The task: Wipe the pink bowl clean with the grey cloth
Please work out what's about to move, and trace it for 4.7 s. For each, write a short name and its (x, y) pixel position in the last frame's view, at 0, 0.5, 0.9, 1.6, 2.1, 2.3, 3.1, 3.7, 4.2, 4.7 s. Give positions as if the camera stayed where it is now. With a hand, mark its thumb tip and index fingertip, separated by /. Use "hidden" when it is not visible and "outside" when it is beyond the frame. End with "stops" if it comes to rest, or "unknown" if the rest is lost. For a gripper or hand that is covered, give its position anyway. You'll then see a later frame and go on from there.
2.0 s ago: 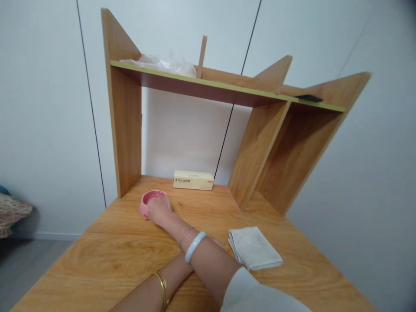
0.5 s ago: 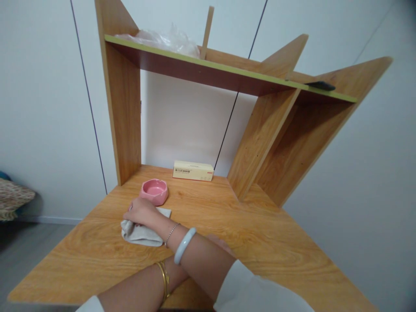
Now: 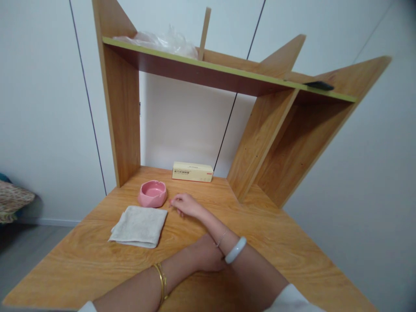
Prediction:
pink faceted bowl: (153, 194) (153, 194) (153, 194) (153, 194) (153, 194) (153, 194) (153, 194) (153, 194) (154, 194) (170, 199)
grey cloth: (139, 226) (139, 226) (139, 226) (139, 226) (139, 226) (139, 226) (139, 226) (145, 228) (212, 207) (208, 207)
right hand: (170, 203)/(169, 209) (196, 201)/(195, 209) (195, 204)/(194, 211) (194, 207)/(193, 212) (194, 208)/(192, 214) (193, 208)/(192, 214) (193, 210)/(190, 215) (159, 221)/(165, 224) (213, 196)/(216, 193) (211, 199)/(211, 202)

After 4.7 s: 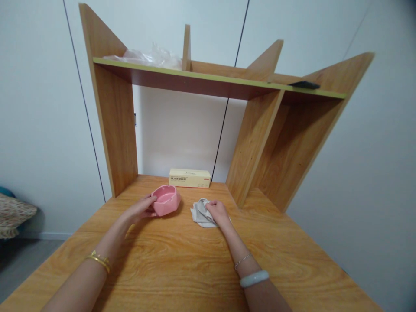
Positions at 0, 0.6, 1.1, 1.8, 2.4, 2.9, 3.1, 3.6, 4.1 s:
pink faceted bowl: (165, 206) (185, 211) (190, 211) (189, 205) (196, 201) (190, 205) (192, 208) (191, 202) (191, 208)
right hand: (208, 205)/(208, 209) (200, 198)/(199, 201) (200, 209)/(205, 197) (202, 205)/(209, 194) (205, 202)/(207, 194) (203, 205)/(210, 191) stops

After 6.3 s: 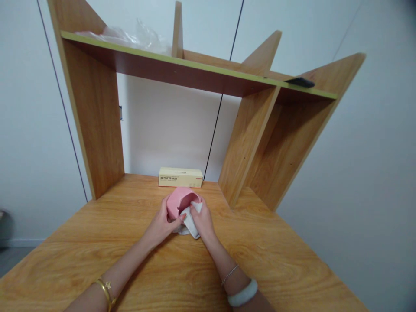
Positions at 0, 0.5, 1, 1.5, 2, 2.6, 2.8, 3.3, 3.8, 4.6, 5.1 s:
pink faceted bowl: (182, 203) (179, 210) (183, 203) (179, 210) (179, 211) (178, 209) (178, 210) (182, 206) (174, 207) (173, 206) (170, 204)
grey cloth: (190, 221) (191, 221) (191, 221) (191, 221) (189, 224) (190, 221) (190, 222) (189, 223) (196, 219) (195, 223) (210, 223)
left hand: (184, 214)/(174, 194) (180, 217)/(177, 199) (184, 215)/(176, 198) (177, 216)/(176, 202) (177, 214)/(174, 200) (178, 212)/(173, 195) (177, 215)/(174, 196) (183, 213)/(173, 194) (169, 202)/(168, 203) (167, 202)/(165, 207) (165, 201)/(162, 208)
right hand: (192, 206)/(198, 195) (193, 207)/(200, 193) (194, 206)/(199, 195) (192, 206)/(203, 192) (191, 210)/(197, 196) (192, 206)/(200, 193) (192, 206)/(201, 191) (194, 206)/(200, 195) (206, 194)/(211, 189) (210, 219)/(215, 212) (243, 221)/(241, 221)

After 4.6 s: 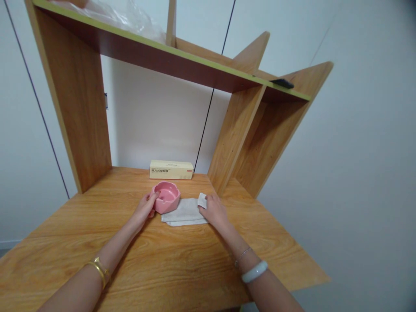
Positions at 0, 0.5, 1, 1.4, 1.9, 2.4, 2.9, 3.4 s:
pink faceted bowl: (166, 197) (163, 195) (160, 194) (160, 194) (160, 193) (161, 194) (165, 196) (193, 190)
grey cloth: (187, 211) (201, 211) (197, 212) (189, 213) (191, 210) (211, 226) (218, 235) (218, 235)
left hand: (161, 192)/(158, 198) (158, 192)/(155, 199) (155, 190)/(152, 198) (155, 190)/(152, 198) (154, 190)/(152, 198) (156, 191)/(153, 199) (159, 192)/(158, 198) (170, 196)/(170, 196)
right hand: (201, 207)/(205, 201) (230, 207)/(228, 208) (206, 195)/(206, 191) (182, 199)/(186, 204) (188, 227)/(187, 210) (224, 238)/(210, 228) (191, 200)/(194, 194) (204, 190)/(200, 193)

